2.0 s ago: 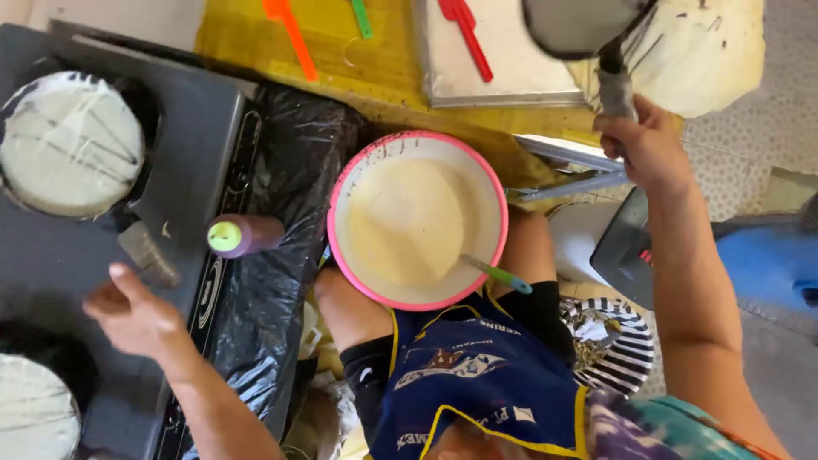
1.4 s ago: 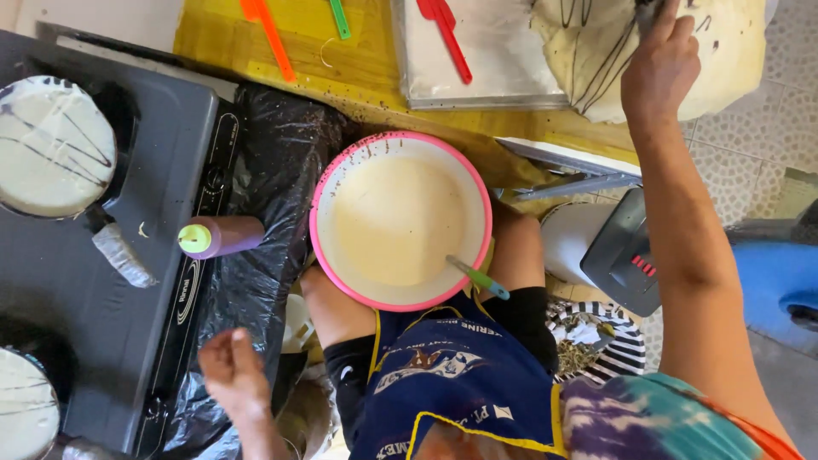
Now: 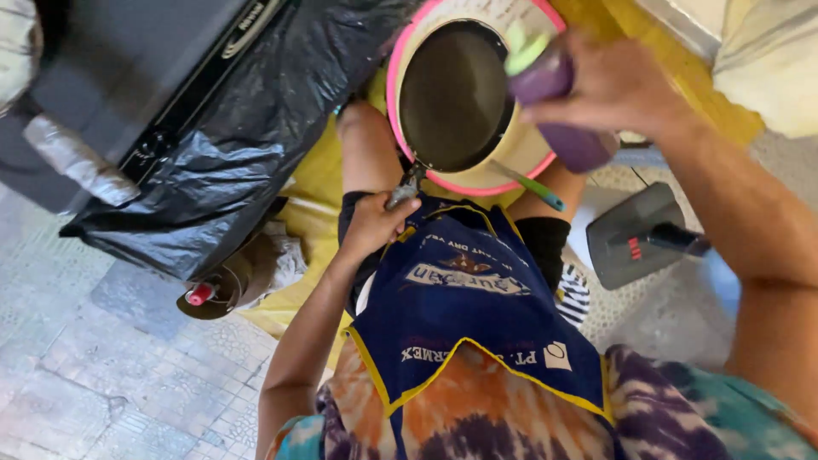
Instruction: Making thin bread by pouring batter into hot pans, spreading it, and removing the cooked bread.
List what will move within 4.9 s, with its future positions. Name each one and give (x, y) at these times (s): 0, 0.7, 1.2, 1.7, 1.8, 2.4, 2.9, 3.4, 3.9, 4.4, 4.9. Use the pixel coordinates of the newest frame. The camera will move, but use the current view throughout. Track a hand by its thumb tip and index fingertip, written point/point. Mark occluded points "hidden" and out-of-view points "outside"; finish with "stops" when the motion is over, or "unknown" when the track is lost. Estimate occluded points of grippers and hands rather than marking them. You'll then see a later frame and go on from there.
small black frying pan with wrapped handle: (455, 97) (539, 120) (440, 48) (153, 17) (267, 18) (480, 40) (486, 22) (474, 2) outside (568, 71) (584, 65)
purple squeeze bottle with green cap: (560, 102) (607, 203) (578, 75) outside stops
metal ladle with green handle: (527, 185) (527, 185) (527, 185) (527, 185) (533, 176) (578, 117) (556, 78) (598, 25) (572, 67) (597, 80) (627, 65)
left hand: (414, 205)/(402, 220) (475, 200)/(453, 214) (393, 182)/(392, 193) (290, 235)/(295, 229) (324, 218)/(321, 201) (404, 121)/(371, 124) (417, 90)/(405, 117) (414, 101)/(416, 130) (479, 78)/(476, 113) (488, 128)/(466, 145) (479, 145)/(463, 161)
right hand: (530, 117)/(569, 55) (564, 209)/(588, 185) (563, 63)/(598, 42) (337, 61)/outside (428, 123)/(439, 83) (628, 147)/(630, 138) (612, 141)/(616, 104) (633, 110)/(654, 64) (611, 148)/(629, 105) (616, 153)/(633, 126) (634, 154)/(662, 122)

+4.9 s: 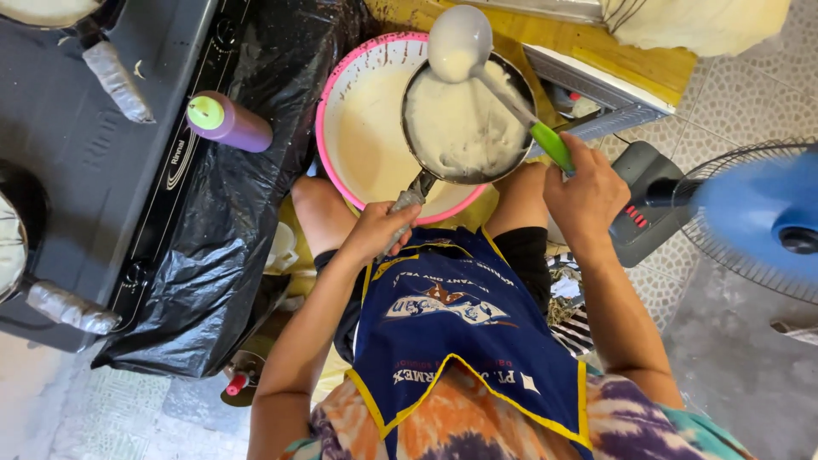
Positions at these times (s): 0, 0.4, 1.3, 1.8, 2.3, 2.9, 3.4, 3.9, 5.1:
small black frying pan with wrapped handle: (468, 118) (450, 113) (428, 135) (415, 110) (148, 118) outside (16, 281) stops
small black frying pan with wrapped handle: (10, 245) (10, 245) (10, 245) (10, 245) (15, 226) (465, 1) outside hidden (312, 192)
purple squeeze bottle with green cap: (230, 123) (230, 123) (230, 123) (230, 123) (230, 123) (230, 123) (230, 123) (230, 123) (384, 140)
metal ladle with green handle: (511, 100) (520, 117) (463, 198) hidden hidden (485, 209) stops
thin round bread with chocolate stripes: (9, 245) (9, 245) (9, 245) (9, 245) (159, 162) (451, 2) outside outside hidden
left hand: (415, 208)/(409, 225) (405, 205)/(401, 223) (366, 201)/(369, 202) (366, 195)/(363, 207) (202, 235)/(228, 242) (54, 300)/(92, 280) unknown
right hand: (554, 168)/(564, 134) (567, 181)/(578, 154) (500, 205)/(498, 194) (237, 250)/(241, 235) outside (544, 131)/(502, 114) (707, 11)/outside unknown

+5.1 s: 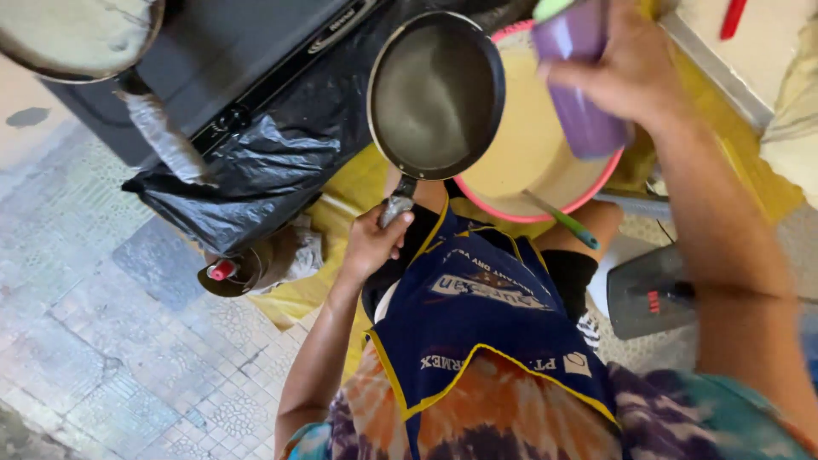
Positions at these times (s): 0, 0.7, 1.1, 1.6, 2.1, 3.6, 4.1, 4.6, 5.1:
small black frying pan with wrapped handle: (436, 96) (565, 141) (382, 54) (425, 80) (543, 107) (554, 69) (553, 56) (622, 88) (604, 133)
purple squeeze bottle with green cap: (582, 77) (647, 240) (560, 37) (506, 1) outside stops
metal ladle with green handle: (560, 218) (560, 218) (560, 218) (560, 218) (560, 218) (650, 135) (712, 114) (694, 142) (706, 162)
left hand: (407, 218)/(403, 220) (496, 218)/(481, 228) (379, 207)/(381, 206) (379, 225)/(375, 232) (474, 197)/(459, 209) (503, 124)/(484, 143) (499, 148)/(502, 166) (565, 130)/(549, 156) (531, 190)/(512, 195)
right hand: (552, 77)/(582, 39) (605, 226)/(637, 201) (545, 34)/outside (570, 55)/(542, 51) (617, 319)/(627, 313) (683, 209)/(697, 174) (715, 196)/(747, 164) (690, 224)/(721, 198) (685, 240)/(716, 222)

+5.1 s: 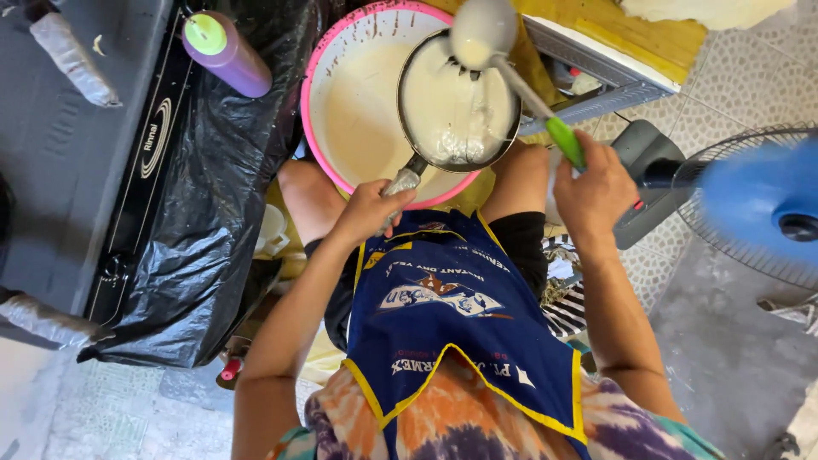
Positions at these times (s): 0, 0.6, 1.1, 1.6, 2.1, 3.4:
small black frying pan with wrapped handle: (459, 102) (479, 96) (470, 92) (432, 101) (426, 105) outside
small black frying pan with wrapped handle: (72, 57) (72, 57) (72, 57) (72, 57) (72, 57) outside
metal ladle with green handle: (527, 95) (537, 90) (526, 87) (473, 169) (471, 177) (485, 193)
left hand: (412, 192)/(403, 203) (424, 195)/(418, 206) (414, 192)/(410, 204) (348, 191)/(333, 174) (357, 191)/(351, 175) (37, 33)/(78, 40)
right hand: (564, 163)/(577, 134) (577, 160)/(592, 130) (570, 156)/(583, 128) (507, 184)/(502, 171) (497, 193)/(493, 176) (492, 61)/(439, 31)

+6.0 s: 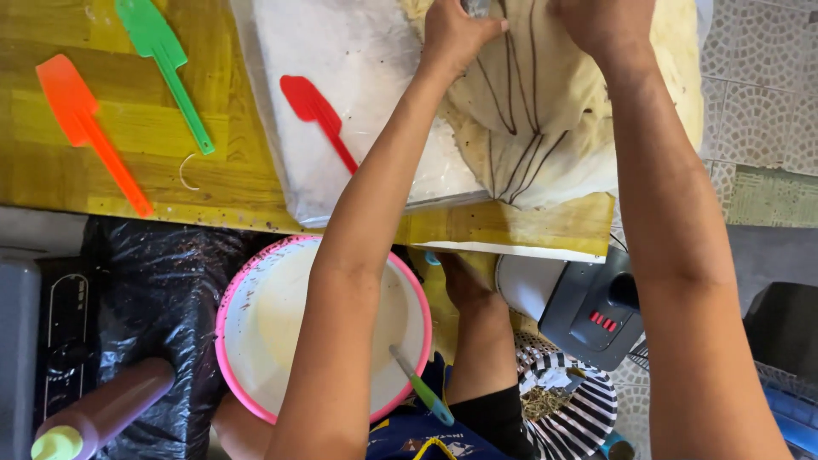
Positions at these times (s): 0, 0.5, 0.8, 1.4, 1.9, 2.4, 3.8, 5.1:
small black frying pan with wrapped handle: (477, 6) (470, 17) (473, 15) outside (389, 70) (291, 146) (330, 316) (310, 345)
thin round bread with chocolate stripes: (518, 77) (507, 88) (508, 88) (527, 80) (513, 65) (486, 58) (486, 58) hidden
left hand: (500, 25)/outside (490, 32)/(472, 25) (490, 28)/(473, 5) (499, 68)/(493, 22) outside (380, 346)/(360, 339) outside (354, 448)/(345, 447)

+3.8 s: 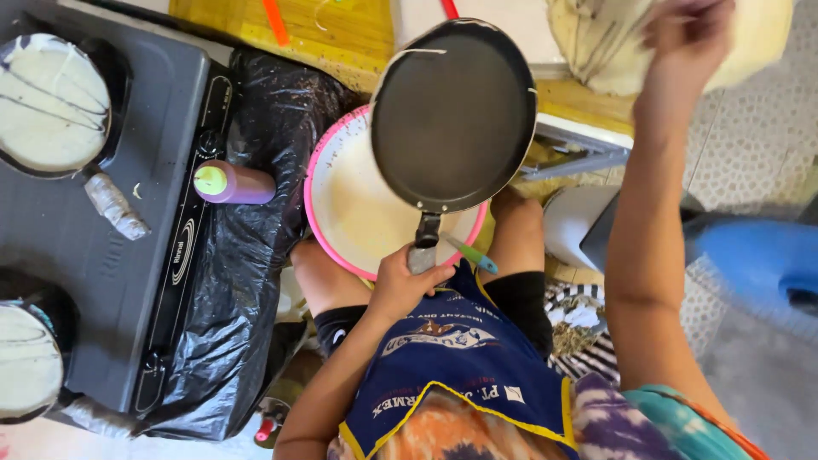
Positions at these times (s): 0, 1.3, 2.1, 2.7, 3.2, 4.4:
small black frying pan with wrapped handle: (454, 115) (406, 186) (407, 195) (433, 192) (129, 296) (364, 169)
purple squeeze bottle with green cap: (235, 184) (235, 184) (466, 208) (530, 232) (276, 175) (224, 179)
metal ladle with green handle: (468, 252) (468, 252) (468, 252) hidden hidden (480, 176)
left hand: (450, 273)/(435, 267) (420, 282)/(409, 286) (408, 281)/(407, 289) (424, 280)/(420, 290) (287, 378)/(273, 376) (339, 239)/(316, 245)
right hand: (670, 18)/(682, 10) (445, 217)/(442, 179) (456, 227)/(459, 181) (512, 246)/(521, 207) (274, 205)/(264, 161) (543, 182)/(534, 161)

